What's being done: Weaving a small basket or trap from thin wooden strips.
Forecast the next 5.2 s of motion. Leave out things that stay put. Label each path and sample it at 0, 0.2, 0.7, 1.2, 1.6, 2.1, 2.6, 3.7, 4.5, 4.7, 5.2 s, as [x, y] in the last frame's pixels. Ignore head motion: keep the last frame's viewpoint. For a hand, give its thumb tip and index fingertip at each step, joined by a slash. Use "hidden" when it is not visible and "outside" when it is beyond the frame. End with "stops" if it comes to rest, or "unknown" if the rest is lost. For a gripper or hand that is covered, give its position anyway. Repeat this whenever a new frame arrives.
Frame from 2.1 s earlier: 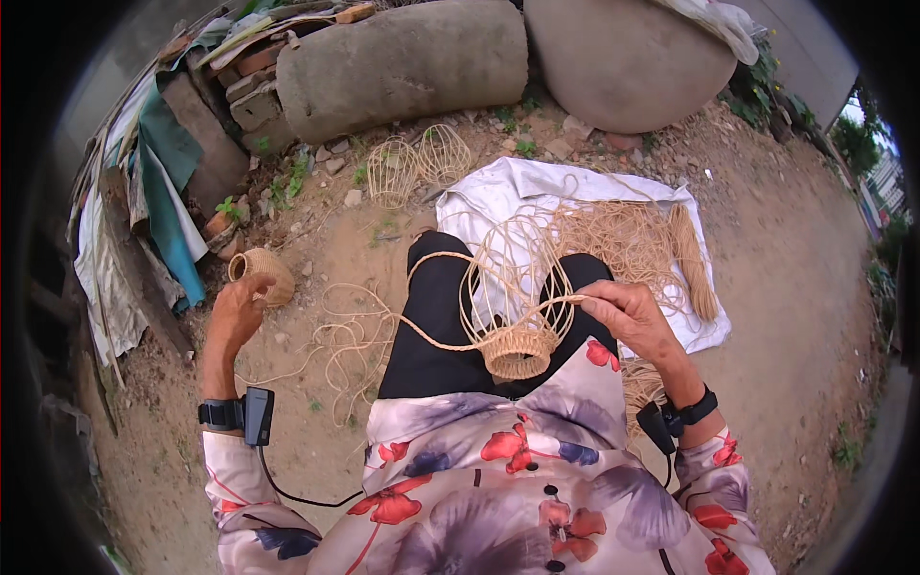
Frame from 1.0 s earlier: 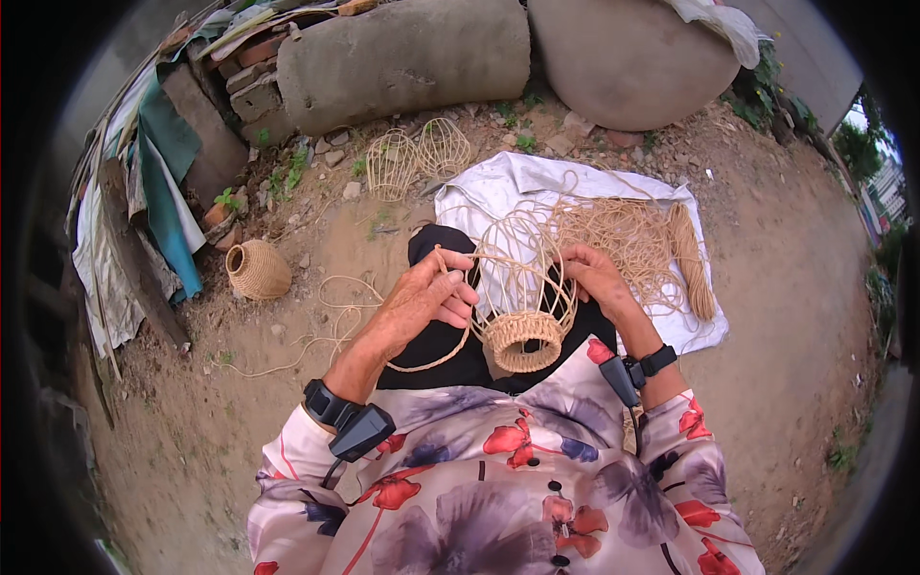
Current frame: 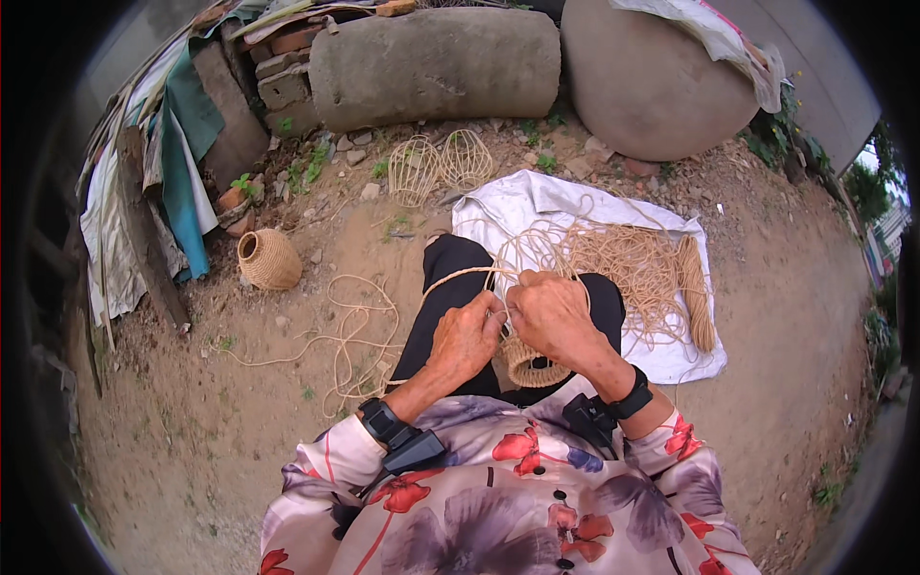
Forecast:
long tan weaving strand: [443, 277] [446, 276] [448, 280] [452, 273] [453, 271] [464, 264] [473, 264] [496, 259] [487, 253] [477, 264] [485, 263]
left hand: [503, 317]/[495, 314] [495, 312]/[487, 297] [519, 307]/[522, 299] [506, 314]/[496, 317] [529, 310]/[523, 305] [526, 310]/[520, 305] [508, 297]/[503, 305] [527, 329]/[522, 325] [517, 323]/[514, 309] [507, 327]/[504, 308] [537, 322]/[539, 309]
right hand: [520, 311]/[521, 305] [522, 307]/[525, 305] [565, 291]/[558, 294] [553, 307]/[547, 295] [555, 308]/[550, 292] [546, 314]/[545, 310] [557, 317]/[563, 327] [559, 331]/[551, 314] [532, 309]/[538, 315] [529, 318]/[539, 323] [546, 313]/[542, 316]

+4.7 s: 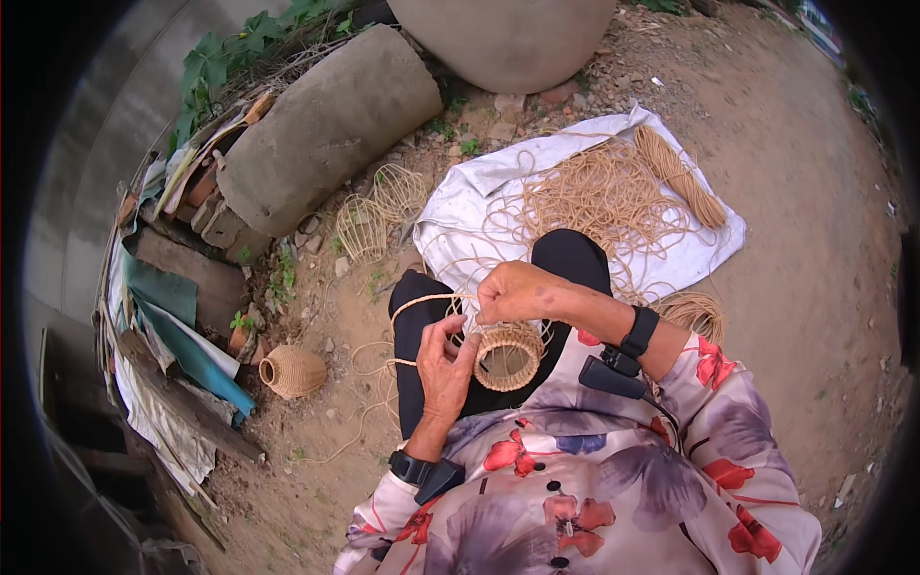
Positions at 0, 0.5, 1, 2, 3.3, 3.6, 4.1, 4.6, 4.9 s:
left hand: [474, 337]/[463, 322] [493, 321]/[488, 308] [479, 325]/[476, 318] [480, 318]/[487, 307] [480, 320]/[484, 313] [463, 330]/[458, 318] [463, 333]/[466, 314] [457, 343]/[469, 317] [483, 327]/[480, 319]
right hand: [485, 320]/[499, 319] [495, 309]/[498, 311] [504, 320]/[502, 320] [503, 327]/[510, 322] [507, 317]/[507, 314] [509, 316]/[510, 314] [507, 316]/[510, 315] stops

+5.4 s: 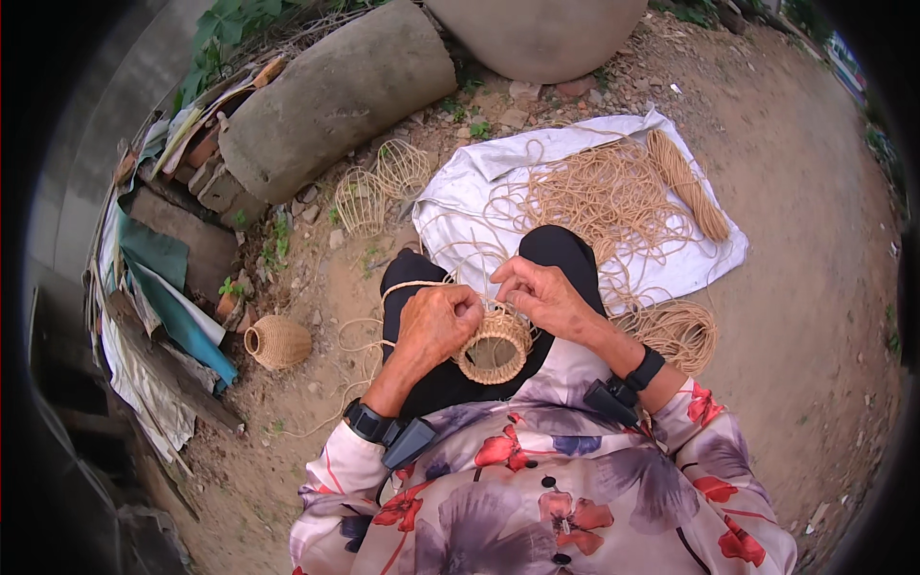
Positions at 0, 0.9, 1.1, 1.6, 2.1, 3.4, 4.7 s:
long tan weaving strand: [404, 285] [396, 284] [396, 284] [384, 298] [392, 284] stops
left hand: [473, 309]/[472, 309] [469, 309]/[465, 301] [464, 316]/[460, 310] [451, 311]/[449, 311] [446, 289]/[450, 268] [490, 280]/[488, 267] [488, 301]/[492, 256]
right hand: [509, 295]/[496, 280] [501, 307]/[495, 303] [503, 309]/[497, 304] [501, 316]/[490, 311] [506, 317]/[486, 309] [509, 331]/[497, 318] [511, 321]/[500, 313]

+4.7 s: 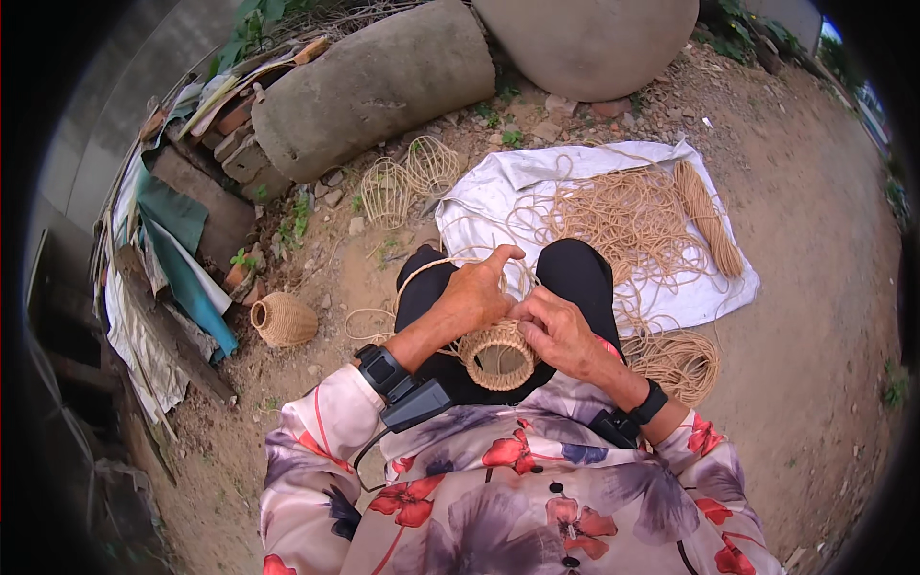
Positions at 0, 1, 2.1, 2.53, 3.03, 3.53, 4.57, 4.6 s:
long tan weaving strand: [418, 270] [450, 269] [459, 328] [459, 328] [454, 322] [444, 250] [429, 252] [415, 251]
left hand: [507, 305]/[516, 262] [424, 274]/[431, 265] [447, 342]/[446, 326] [460, 348]/[457, 335] [446, 348]/[446, 332] [452, 338]/[448, 327] [452, 286]/[449, 281] [459, 276]/[456, 270]
right hand: [528, 328]/[518, 319] [523, 299]/[517, 293] [531, 309]/[531, 301] [527, 306]/[525, 299] [531, 305]/[524, 297] [536, 299]/[517, 291] [520, 329]/[497, 315] [519, 329]/[496, 316]

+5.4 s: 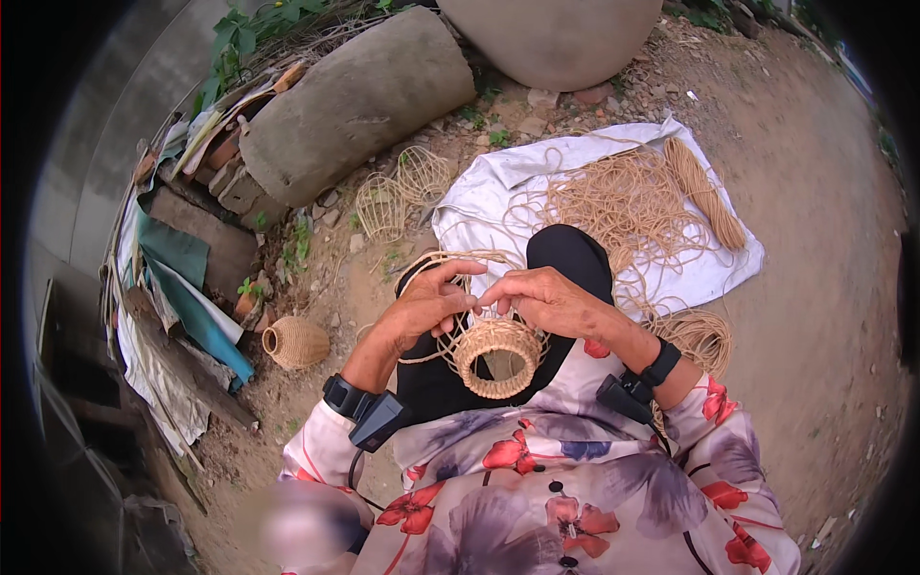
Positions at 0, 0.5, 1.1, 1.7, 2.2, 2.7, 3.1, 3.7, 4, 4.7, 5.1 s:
long tan weaving strand: [424, 260] [436, 255] [436, 255] [433, 258] [427, 259] [416, 261] [408, 267] stops
left hand: [473, 300]/[481, 272] [463, 309]/[460, 292] [483, 309]/[494, 295] [489, 317]/[498, 308] [491, 317]/[497, 312] [445, 300]/[451, 290] [453, 294]/[456, 276] [470, 274]/[487, 260] [470, 291]/[480, 264] [487, 317]/[517, 276] [473, 328]/[466, 329]
right hand: [522, 312]/[491, 311] [523, 319]/[508, 309] [523, 319]/[517, 314] [513, 317]/[511, 309] [524, 317]/[520, 309] [517, 314]/[509, 309] [522, 312]/[514, 306] [522, 315]/[512, 310] [521, 315]/[510, 309] [521, 315]/[511, 311] [520, 306]/[510, 299]

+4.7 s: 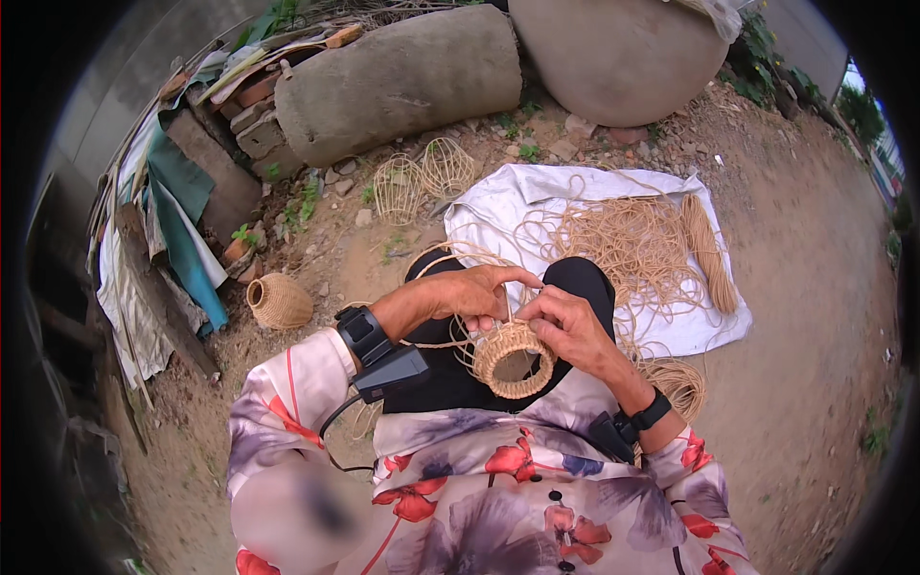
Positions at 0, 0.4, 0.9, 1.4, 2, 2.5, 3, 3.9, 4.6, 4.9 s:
long tan weaving strand: [427, 256] [434, 252] [434, 241] [469, 312] [404, 325] [474, 323] [402, 279] [368, 288] [346, 252] [367, 367]
left hand: [501, 320]/[535, 288] [486, 328]/[478, 328] [504, 317]/[505, 320] [453, 312]/[449, 313] [491, 297]/[508, 259] [455, 309]/[462, 286] [326, 283]/[318, 259] [282, 312]/[267, 298] [283, 271]/[284, 276] [368, 334]/[372, 332]
right hand: [535, 326]/[526, 320] [536, 317]/[527, 308] [540, 307]/[536, 302] [536, 314]/[531, 308] [526, 319]/[525, 320] [529, 305]/[526, 306] [537, 315]/[530, 310] [542, 295]/[542, 295] [539, 290]/[538, 290] [543, 287]/[540, 288]

